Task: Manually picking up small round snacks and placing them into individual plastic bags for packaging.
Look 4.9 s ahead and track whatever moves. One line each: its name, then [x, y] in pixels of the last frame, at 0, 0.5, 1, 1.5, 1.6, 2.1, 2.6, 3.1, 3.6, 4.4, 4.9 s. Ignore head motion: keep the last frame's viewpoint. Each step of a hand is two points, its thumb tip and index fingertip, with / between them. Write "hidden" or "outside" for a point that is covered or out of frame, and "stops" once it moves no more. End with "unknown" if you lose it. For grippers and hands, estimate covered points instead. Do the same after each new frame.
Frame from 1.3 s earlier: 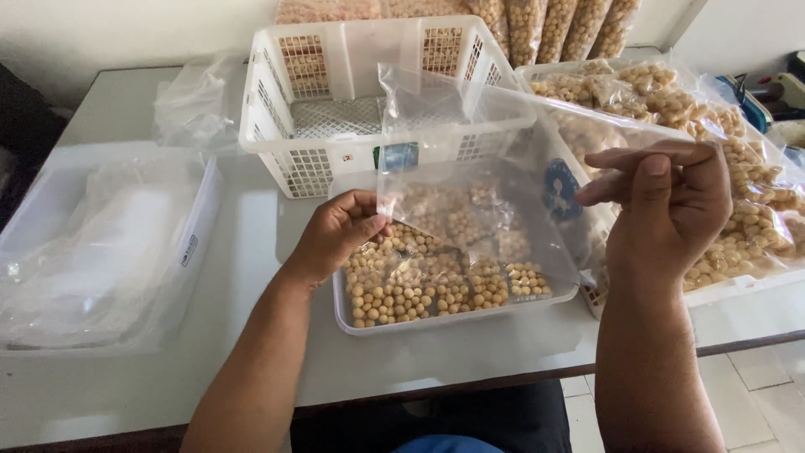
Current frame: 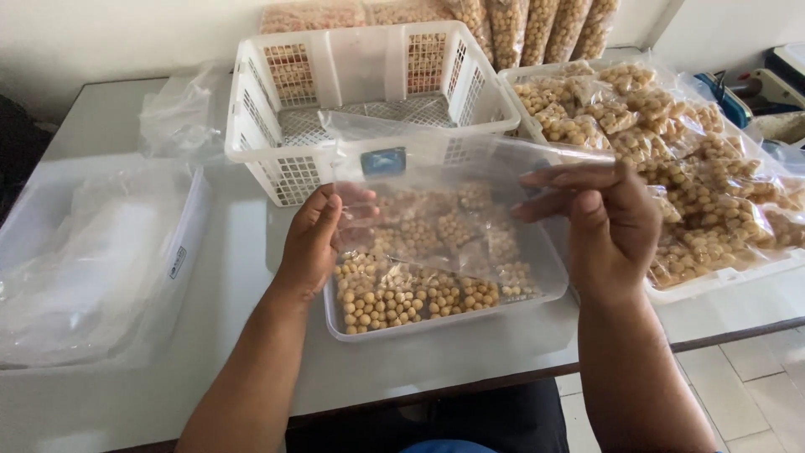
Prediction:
large clear plastic bag: [459, 195] [450, 207] [459, 226] [419, 200] [396, 182] [374, 163] [372, 157] stops
small packet of round snacks: [517, 281] [517, 281] [517, 281] [517, 281] [517, 281] [517, 281] [517, 281] [509, 289] [508, 284] [498, 225] [521, 197]
left hand: [339, 199]/[360, 196] [335, 197]/[356, 192] [339, 199]/[351, 204] [300, 187]/[311, 184] [289, 185]/[295, 183] [273, 184]/[285, 184] [274, 184]/[283, 183] [277, 184]/[287, 186] stops
right hand: [584, 194]/[557, 188] [491, 251]/[459, 199] [444, 278]/[419, 200] [487, 244]/[461, 229] [514, 219]/[495, 214] [517, 245]/[504, 230] [530, 280]/[511, 254] [516, 289]/[515, 272] [511, 294]/[505, 270] [486, 234]/[499, 202] [523, 192]/[543, 152]

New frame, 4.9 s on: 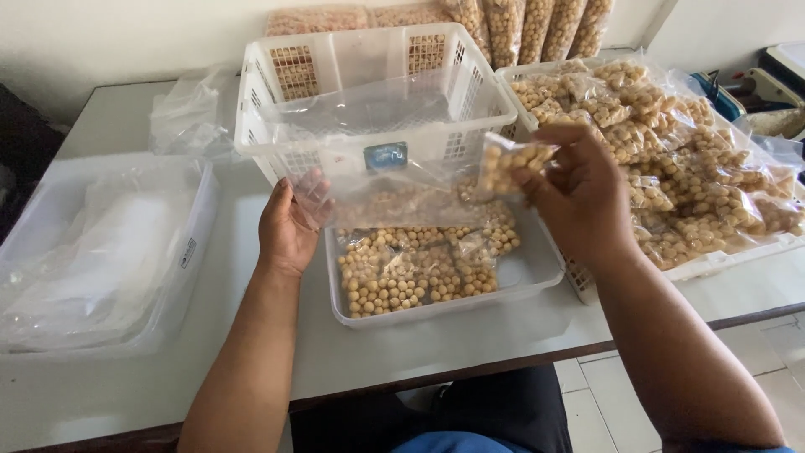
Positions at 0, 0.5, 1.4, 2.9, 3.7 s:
large clear plastic bag: [377, 151] [383, 157] [406, 177] [432, 228] [445, 219]
small packet of round snacks: [513, 164] [538, 131] [443, 224] [344, 246] [356, 227]
left hand: [285, 179]/[296, 181] [288, 179]/[295, 181] [304, 181]/[312, 185] [311, 186]/[322, 188] [358, 212]/[369, 190]
right hand: [520, 179]/[538, 141] [557, 141]/[572, 116] [464, 218]/[462, 211] [366, 259]/[344, 235] [372, 231]/[353, 222]

